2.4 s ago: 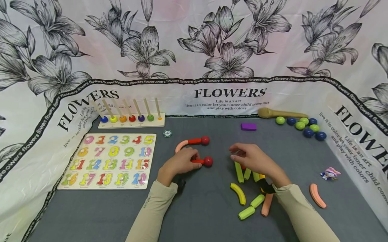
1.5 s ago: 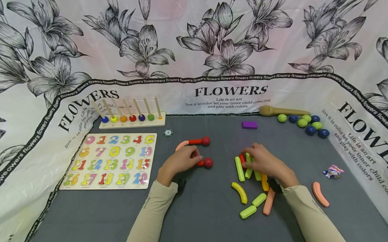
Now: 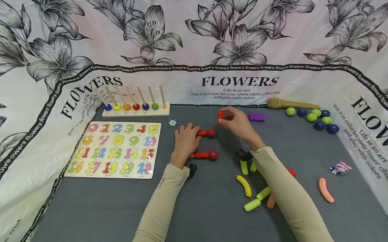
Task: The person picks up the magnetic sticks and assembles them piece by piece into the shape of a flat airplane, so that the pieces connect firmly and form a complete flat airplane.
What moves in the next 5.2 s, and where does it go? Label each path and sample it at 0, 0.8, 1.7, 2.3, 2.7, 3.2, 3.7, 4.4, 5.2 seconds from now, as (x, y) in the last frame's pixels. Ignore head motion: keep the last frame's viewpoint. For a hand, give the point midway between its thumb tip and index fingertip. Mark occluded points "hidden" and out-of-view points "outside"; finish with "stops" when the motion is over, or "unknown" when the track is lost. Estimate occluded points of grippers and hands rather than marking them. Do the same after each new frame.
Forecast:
short red magnetic stick: (220, 117) (212, 120) (211, 123) stops
short red magnetic stick: hidden (265, 151) (265, 151) (265, 151) (265, 151) (265, 151) (264, 148) (259, 139) (217, 162)
left hand: (204, 132) (204, 133) (205, 133) (206, 131) (213, 142) (213, 156) (210, 156) stops
right hand: (222, 116) (214, 119) (215, 122) (226, 125) (253, 134) (267, 143) (266, 149) (259, 141) (221, 159)

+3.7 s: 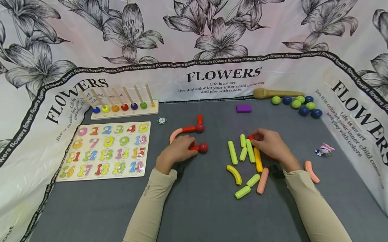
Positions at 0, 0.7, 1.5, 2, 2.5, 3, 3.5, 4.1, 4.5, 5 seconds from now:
short red magnetic stick: (252, 138) (246, 130) (207, 155) (206, 157) (206, 158) stops
left hand: (199, 150) (198, 150) (199, 149) (199, 149) (199, 149) (199, 148) (195, 128) (204, 121) (203, 122) (200, 122)
right hand: (253, 139) (245, 131) (209, 152) (209, 155) (211, 158) (231, 140) (244, 131) (269, 104) (279, 100) (285, 100)

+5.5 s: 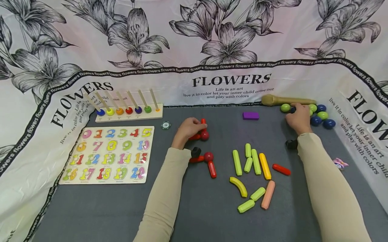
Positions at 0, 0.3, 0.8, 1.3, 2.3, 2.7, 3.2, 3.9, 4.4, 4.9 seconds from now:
green magnetic ball: (286, 108) (286, 108) (274, 107) (237, 108) (204, 115) stops
right hand: (293, 110) (287, 108) (274, 105) (238, 106) (207, 112) (207, 113) (222, 114) (249, 141) (245, 172) (240, 187)

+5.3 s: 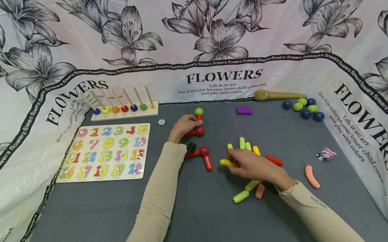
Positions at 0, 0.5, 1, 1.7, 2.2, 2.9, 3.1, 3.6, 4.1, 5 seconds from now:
curved yellow magnetic stick: (229, 163) (222, 121) (213, 108) (209, 105) (210, 105) (210, 107) stops
right hand: (232, 165) (223, 124) (215, 109) (211, 105) (212, 104) (222, 107) (222, 108) (222, 108) (227, 109) (281, 101)

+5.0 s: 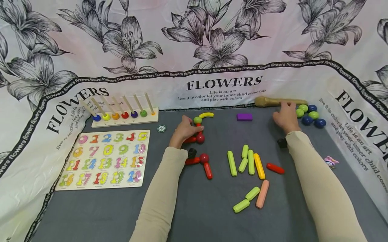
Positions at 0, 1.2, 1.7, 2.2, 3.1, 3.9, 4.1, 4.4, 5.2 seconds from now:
green magnetic ball: (299, 113) hidden (293, 110) (254, 109) (217, 118) stops
dark blue magnetic ball: (287, 112) (287, 112) (282, 112) (279, 109) stops
left hand: (200, 124) (207, 117) (206, 118) (205, 116) (205, 116) (205, 120) stops
right hand: (281, 107) (295, 111) (294, 108) (256, 107) (218, 117) (220, 116) (223, 116) (233, 120) (234, 161)

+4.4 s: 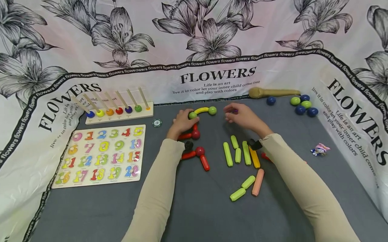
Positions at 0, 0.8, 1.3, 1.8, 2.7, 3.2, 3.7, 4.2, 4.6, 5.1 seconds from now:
long light green magnetic stick: (228, 154) (227, 155) (223, 141) (217, 121) stops
left hand: (199, 114) (199, 114) (199, 114) (199, 115) (200, 115) (199, 115) (199, 116) (199, 115) (196, 113) (212, 104)
right hand: (227, 113) (229, 153) (225, 140) (218, 120) (217, 120) (219, 118) (252, 101) (268, 110) (278, 105) (287, 114)

